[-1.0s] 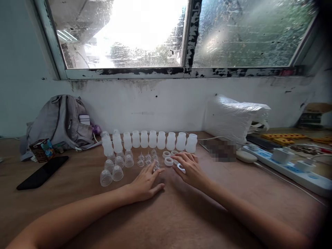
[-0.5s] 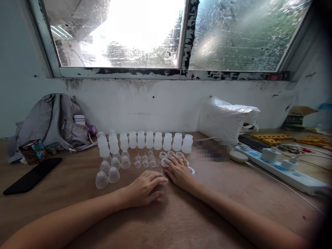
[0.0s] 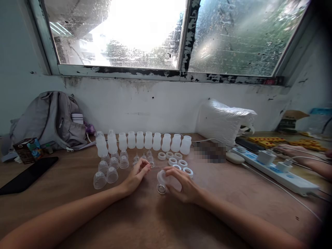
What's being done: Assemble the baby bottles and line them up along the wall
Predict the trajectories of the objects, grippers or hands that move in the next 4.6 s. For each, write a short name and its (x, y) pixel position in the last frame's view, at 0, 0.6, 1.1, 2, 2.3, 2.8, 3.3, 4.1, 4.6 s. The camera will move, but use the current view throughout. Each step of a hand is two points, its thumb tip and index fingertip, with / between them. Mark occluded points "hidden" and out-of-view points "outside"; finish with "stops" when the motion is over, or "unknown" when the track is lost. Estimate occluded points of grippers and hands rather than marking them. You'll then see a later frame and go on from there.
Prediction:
white screw ring: (162, 177) (163, 186) (158, 183) (149, 165) (150, 164) (153, 176) stops
clear silicone nipple: (161, 188) (162, 189) (157, 184) (148, 189) (154, 182) (160, 174) (159, 179) (157, 176) (158, 176)
left hand: (149, 165)/(151, 168) (156, 174)/(155, 173) (160, 192)/(161, 178) (146, 163)/(149, 161) (149, 165)/(147, 166) (157, 184)/(156, 171) (157, 184)/(160, 173) (155, 179)/(155, 171) (156, 181)/(155, 173)
right hand: (168, 184)/(165, 177) (165, 190)/(162, 183) (163, 181)/(162, 181) (156, 188)/(153, 181) (154, 185)/(153, 181) (167, 177)/(158, 166) (159, 173)/(158, 175) (167, 183)/(160, 182) (170, 181)/(162, 182)

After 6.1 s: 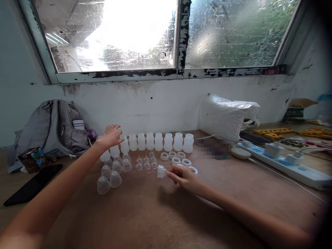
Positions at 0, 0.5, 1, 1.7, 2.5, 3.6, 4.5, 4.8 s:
frosted baby bottle body: (124, 145) (125, 141) (146, 187) (151, 176) (151, 178) (152, 181) (154, 181) (155, 182)
white screw ring: (161, 172) (159, 181) (163, 173) (167, 164) (165, 169) (166, 175) (167, 178) (168, 177)
clear silicone nipple: (167, 173) (165, 181) (168, 171) (173, 165) (171, 169) (172, 173) stops
left hand: (125, 139)/(123, 136) (125, 134)/(123, 135) (148, 172)/(149, 170) (156, 177)/(156, 174) (154, 178)/(155, 176) (155, 181)/(156, 179) (160, 189)/(158, 179) (160, 191)/(157, 176)
right hand: (168, 173)/(172, 180) (167, 181)/(170, 185) (170, 171)/(169, 173) (176, 164)/(174, 162) (174, 169)/(173, 167) (175, 166)/(181, 179) (169, 178)/(165, 171) (169, 179)/(166, 170)

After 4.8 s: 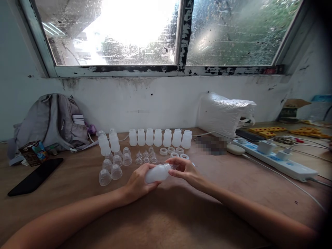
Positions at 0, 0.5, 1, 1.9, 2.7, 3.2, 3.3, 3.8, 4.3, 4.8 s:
frosted baby bottle body: (156, 174) (159, 173) (162, 171) (170, 160) (174, 169) (178, 182) (179, 183) (164, 171) (129, 134) (124, 139)
white screw ring: (168, 169) (167, 165) (153, 160) (158, 152) (157, 162) (159, 179) (160, 181) (154, 158) (128, 125) (126, 128)
clear silicone nipple: (173, 167) (173, 162) (150, 154) (153, 148) (150, 160) (152, 178) (153, 180) (150, 152) hidden hidden
clear dome cap: (127, 160) (127, 160) (127, 160) (139, 147) (149, 160) (150, 178) (151, 180) (149, 151) (127, 120) (125, 123)
left hand: (160, 182)/(158, 169) (156, 174)/(159, 165) (160, 185)/(161, 178) (139, 148)/(138, 148) (150, 156)/(149, 160) (155, 177)/(152, 175) (156, 180)/(152, 177) (156, 153)/(154, 154) (133, 123)/(129, 119) (128, 131)/(125, 127)
right hand: (169, 171)/(166, 163) (171, 167)/(165, 157) (163, 180)/(161, 165) (173, 159)/(171, 157) (176, 166)/(174, 166) (180, 182)/(177, 178) (181, 185)/(178, 179) (169, 175)/(165, 170) stops

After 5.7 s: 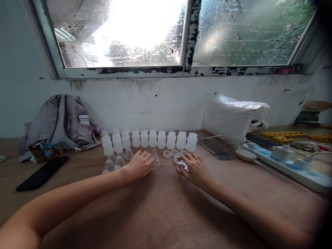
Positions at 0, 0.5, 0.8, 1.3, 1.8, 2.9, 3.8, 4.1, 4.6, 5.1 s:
white screw ring: (182, 166) (183, 167) (176, 171) (159, 178) (158, 183) (156, 190) (158, 186) (159, 184) stops
clear silicone nipple: (150, 162) (151, 163) (162, 182) (159, 180) (159, 183) (162, 189) (164, 186) stops
left hand: (152, 168)/(154, 159) (153, 163)/(151, 160) (160, 181)/(160, 177) (163, 194)/(158, 171) (162, 191)/(159, 178) (159, 202)/(158, 184) (161, 199)/(160, 180) (162, 194)/(162, 178) (159, 156)/(156, 148) (139, 138)/(136, 135)
right hand: (180, 164)/(178, 162) (179, 168)/(179, 163) (174, 173)/(172, 167) (166, 185)/(160, 172) (164, 180)/(161, 180) (166, 193)/(165, 197) (170, 189)/(168, 186) (169, 186)/(167, 187) (169, 182)/(173, 190) (169, 185)/(166, 185)

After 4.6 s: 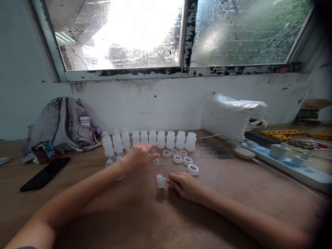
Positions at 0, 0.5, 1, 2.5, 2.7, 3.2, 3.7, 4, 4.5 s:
frosted baby bottle body: (136, 138) (136, 140) (150, 155) (152, 171) (152, 172) (153, 175) (152, 173) (152, 177) (154, 179)
white screw ring: (160, 181) (159, 181) (165, 168) (164, 169) (164, 171) (165, 174) (164, 171) (164, 175) (166, 178)
clear silicone nipple: (165, 182) (164, 182) (166, 169) (169, 167) (170, 171) (170, 174) (169, 169) (169, 173) (172, 176)
left hand: (158, 155)/(155, 148) (138, 138)/(136, 135) (147, 151)/(144, 150) (157, 180)/(155, 167) (157, 182)/(156, 167) (158, 186)/(156, 169) (158, 184)/(156, 171) (157, 186)/(155, 174) (158, 190)/(158, 173)
right hand: (168, 180)/(172, 188) (168, 183)/(166, 184) (168, 171)/(168, 174) (174, 168)/(171, 168) (173, 168)/(178, 177) (170, 168)/(177, 179) (170, 170)/(175, 179) (171, 175)/(174, 176) (172, 176)/(180, 184)

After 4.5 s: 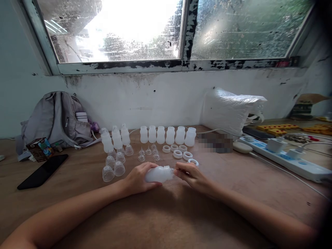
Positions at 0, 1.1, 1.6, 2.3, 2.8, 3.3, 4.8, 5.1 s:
frosted baby bottle body: (156, 175) (159, 189) (166, 186) (168, 174) (173, 167) (173, 170) (173, 171) (175, 173)
white screw ring: (168, 173) (175, 176) (171, 167) (168, 160) (159, 161) (157, 165) (159, 167) (159, 168)
clear silicone nipple: (174, 172) (182, 172) (174, 162) (169, 156) (153, 157) (150, 162) (152, 165) (152, 166)
clear dome cap: (119, 169) (119, 169) (119, 169) (130, 163) (140, 155) (148, 162) (151, 164) (152, 166)
left hand: (161, 186)/(160, 168) (162, 177)/(171, 188) (168, 191)/(166, 182) (130, 162)/(129, 158) (136, 159)/(141, 151) (144, 165)/(148, 158) (148, 168)/(155, 161) (151, 171)/(156, 164)
right hand: (174, 171)/(182, 179) (177, 184)/(169, 173) (174, 168)/(170, 159) (168, 181)/(166, 162) (171, 174)/(168, 157) (171, 176)/(169, 162) (172, 178)/(165, 165) (174, 180)/(167, 164)

